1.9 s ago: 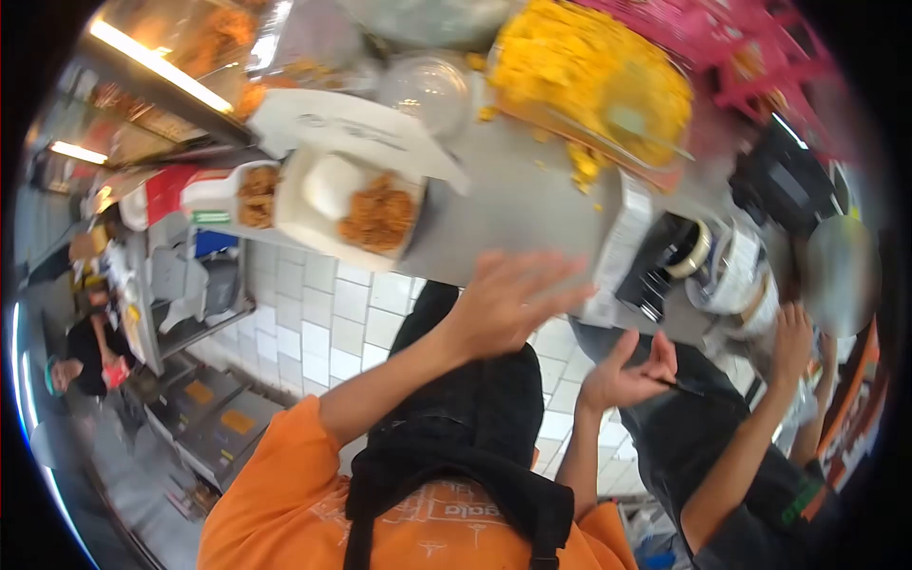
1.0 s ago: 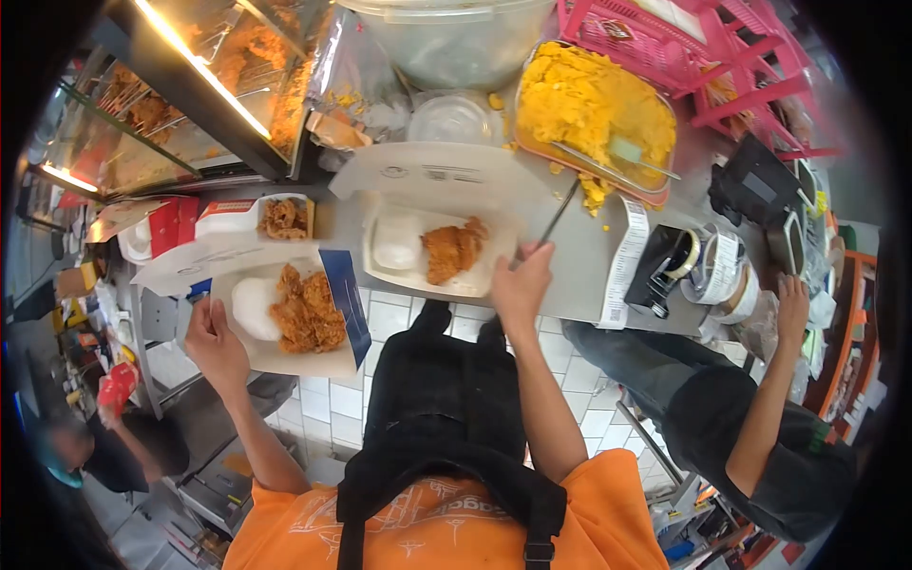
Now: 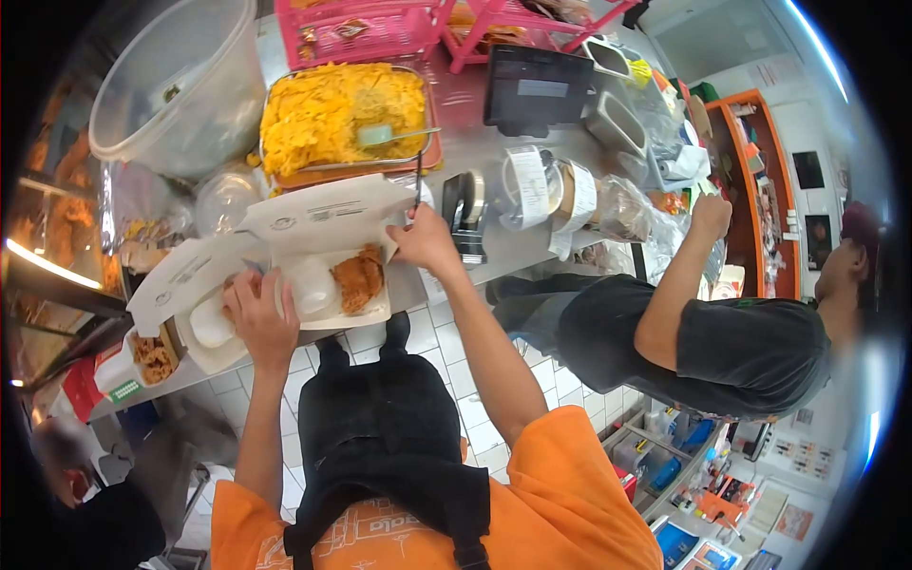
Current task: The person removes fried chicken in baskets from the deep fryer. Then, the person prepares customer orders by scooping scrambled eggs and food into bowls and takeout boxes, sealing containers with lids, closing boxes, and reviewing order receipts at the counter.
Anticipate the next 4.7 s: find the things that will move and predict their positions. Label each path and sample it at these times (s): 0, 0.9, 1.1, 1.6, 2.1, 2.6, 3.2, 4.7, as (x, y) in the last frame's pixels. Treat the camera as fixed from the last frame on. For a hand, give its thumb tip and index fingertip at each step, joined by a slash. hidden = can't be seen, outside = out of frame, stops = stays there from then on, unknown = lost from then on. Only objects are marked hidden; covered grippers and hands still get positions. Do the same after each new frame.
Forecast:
orange Mang Katsu takeout box: (335, 278) (316, 272) (307, 271) (302, 260) stops
black pen: (418, 185) (404, 196) (406, 204) (492, 260) (474, 266) (457, 271) (490, 275) (449, 160)
long white order receipt: (413, 221) (413, 221) (413, 221) (419, 242) (412, 250) (407, 241) (413, 246) (413, 230)
left hand: (281, 287)/(273, 275) (256, 287)/(252, 282) (263, 299)/(258, 291) (431, 271)/(412, 226) (420, 280)/(409, 235) (419, 285)/(409, 238) (429, 289)/(410, 238) (436, 287)/(429, 239)
right hand: (390, 230)/(411, 216) (358, 246)/(373, 236) (373, 244)/(389, 241) (461, 248)/(453, 251) (432, 252)/(438, 244) (425, 269)/(428, 261) (453, 259)/(457, 255) (453, 268)/(497, 247)

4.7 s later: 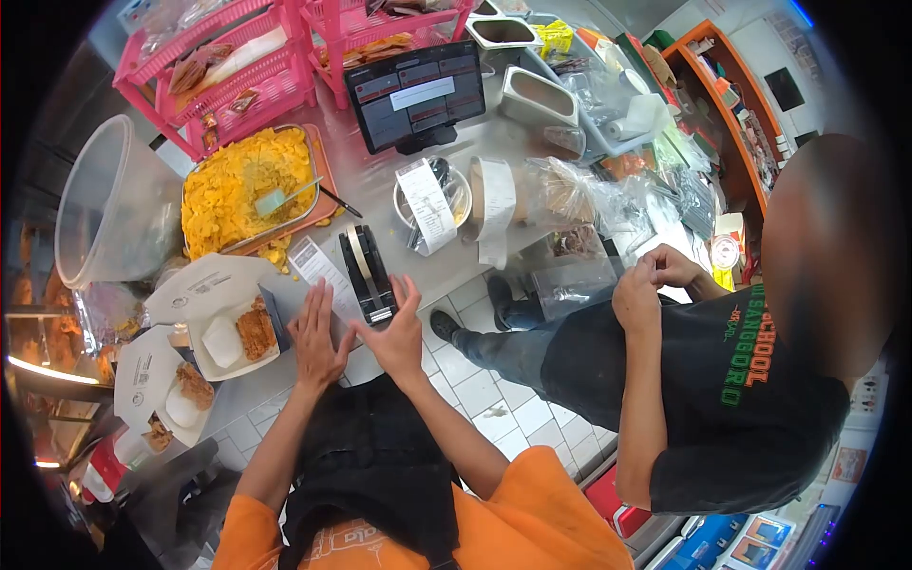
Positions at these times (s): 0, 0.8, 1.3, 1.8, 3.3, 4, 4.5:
orange Mang Katsu takeout box: (231, 331) (231, 331) (231, 331) (248, 339) (268, 337) (259, 343) (278, 340)
mint green scoop: (271, 202) (271, 202) (271, 202) (271, 202) (263, 182) (279, 180) (287, 333)
left hand: (355, 334)/(331, 290) (290, 454)/(289, 458) (200, 441)/(224, 429) (193, 428)/(222, 428) (247, 245)/(261, 249) (223, 372)/(218, 365) (240, 371)/(240, 354)
right hand: (358, 314)/(401, 280) (487, 241)/(504, 205) (296, 364)/(297, 346) (303, 339)/(304, 326) (262, 203)/(269, 200) (294, 200)/(291, 201) (293, 369)/(302, 351)

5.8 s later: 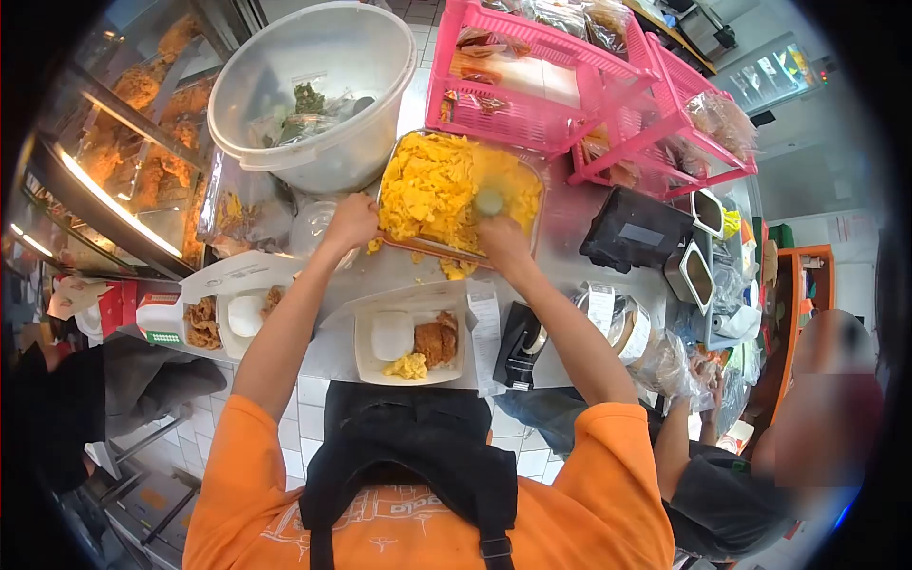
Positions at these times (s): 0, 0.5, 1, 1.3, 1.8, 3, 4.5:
orange Mang Katsu takeout box: (410, 339) (410, 339) (410, 339) (410, 339) (410, 339) hidden (384, 339)
mint green scoop: (489, 202) (498, 213) (342, 290) (291, 317) (493, 190) (491, 207) (491, 207)
small green vegetable packet: hidden hidden hidden hidden hidden (270, 355) (253, 292)
left hand: (377, 216)/(369, 218) (363, 219)/(366, 213) (221, 350)/(219, 341) (231, 347)/(226, 337) (218, 341)/(214, 329) (233, 380)/(215, 321) (333, 337)/(330, 323)
right hand: (491, 228)/(490, 232) (524, 228)/(517, 226) (340, 334)/(332, 318) (286, 359)/(275, 344) (490, 201)/(499, 181) (253, 334)/(253, 320) (431, 304)/(444, 306)

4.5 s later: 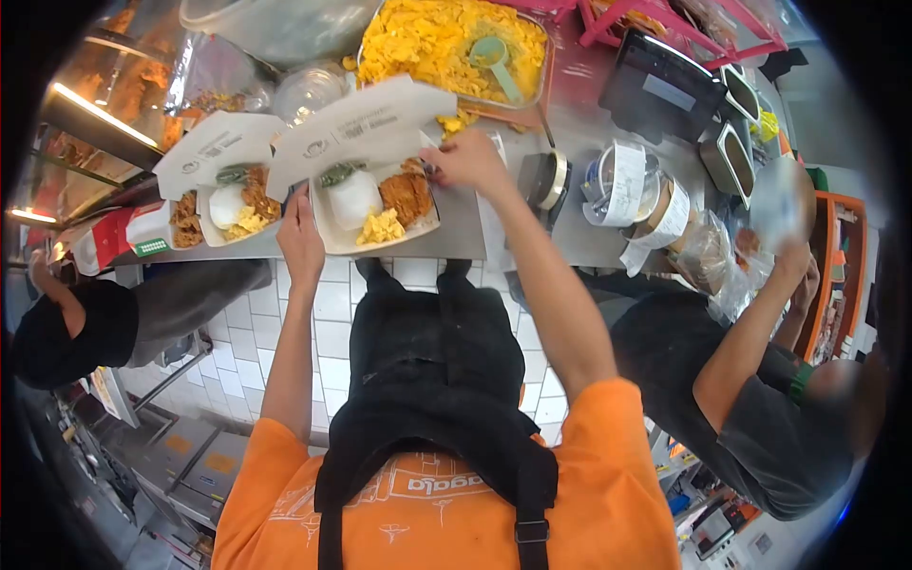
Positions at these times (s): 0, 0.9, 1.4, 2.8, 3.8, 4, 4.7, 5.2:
left hand: (309, 198)/(309, 188) (310, 199)/(315, 186) (305, 244)/(315, 246) (266, 304)/(269, 292) (258, 230)/(256, 218) (328, 222)/(318, 207) (320, 214)/(328, 178) (346, 252)/(329, 187)
right hand: (423, 154)/(442, 161) (454, 158)/(463, 163) unknown

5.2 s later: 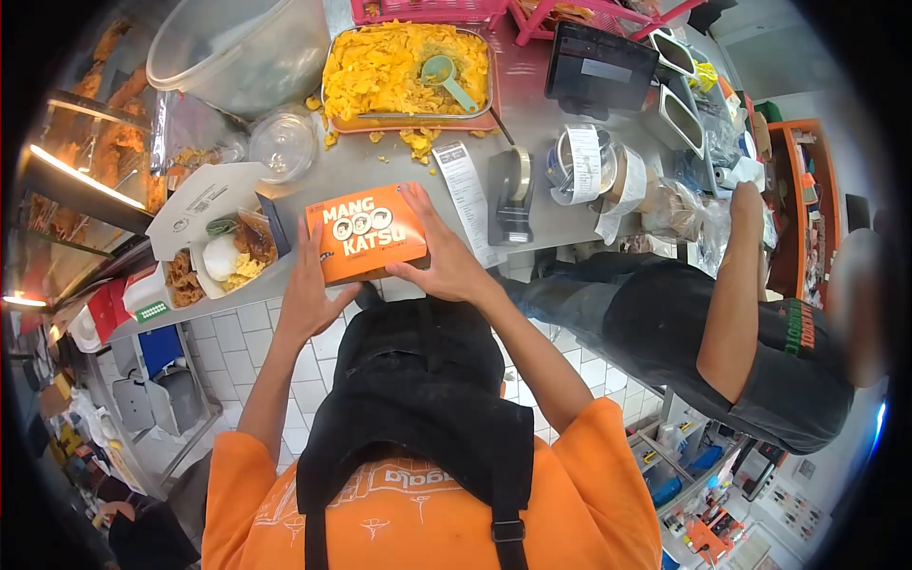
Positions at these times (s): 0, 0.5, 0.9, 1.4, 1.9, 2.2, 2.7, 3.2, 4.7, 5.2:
orange Mang Katsu takeout box: (366, 234) (369, 219) (369, 217) (371, 213) (387, 215) (388, 206) (370, 224) (367, 226) (378, 195) (394, 185)
left hand: (347, 277)/(321, 219) (310, 245)/(310, 226) (303, 239)/(293, 228) (311, 236)/(307, 226) (304, 232)/(271, 218) (325, 228)/(306, 201) (330, 250)/(318, 208) (374, 284)/(374, 219) (392, 240)/(375, 189) (294, 270)/(286, 255)
right hand: (396, 262)/(400, 198) (425, 210)/(422, 191) (440, 190)/(469, 169) (405, 160)/(420, 166) (420, 201)/(428, 165) (421, 206)/(439, 182) (394, 236)/(394, 195) (386, 274)/(392, 210) (384, 227)/(393, 235) (362, 222)/(351, 260)

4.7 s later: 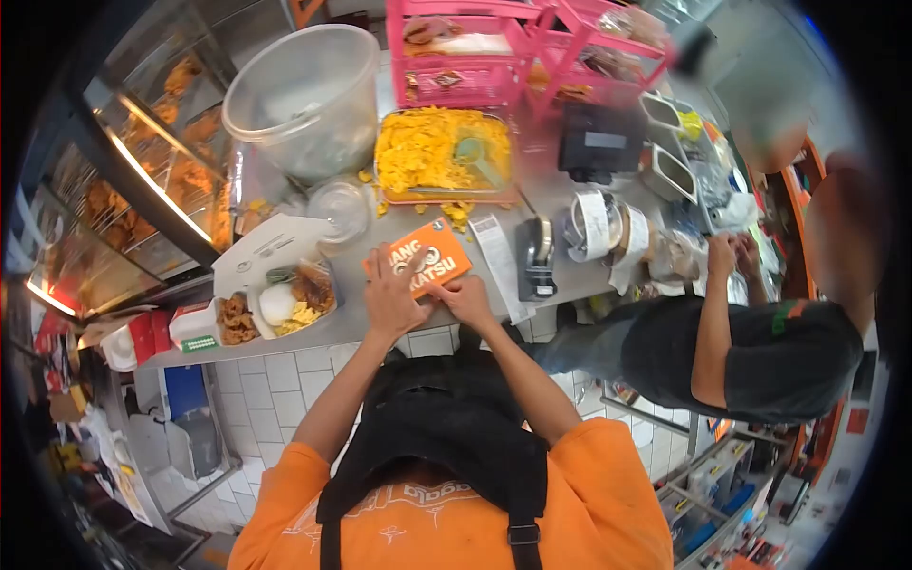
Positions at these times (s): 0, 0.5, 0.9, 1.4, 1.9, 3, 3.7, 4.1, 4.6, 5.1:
orange Mang Katsu takeout box: (420, 261) (434, 252) (447, 244) (447, 244) (411, 237) stops
orange Mang Katsu takeout box: (291, 296) (291, 296) (294, 305) (372, 329) (315, 328) (371, 314) (372, 318) (377, 310) (386, 313) (388, 308)
left hand: (439, 294)/(427, 250) (355, 315)/(349, 301) (262, 332)/(265, 330) (326, 325)/(329, 316) (280, 325)/(275, 306) (342, 330)/(336, 304) (361, 352)/(342, 303) (365, 331)/(390, 308) (390, 345)/(391, 304) (396, 342)/(391, 302)
right hand: (432, 284)/(438, 292) (413, 279)/(401, 314) (342, 303)/(346, 292) (427, 339)/(430, 334) (400, 278)/(402, 247) (415, 325)/(419, 307) (397, 347)/(403, 297) (413, 338)/(397, 304) (501, 305)/(500, 292) (540, 307)/(540, 313)

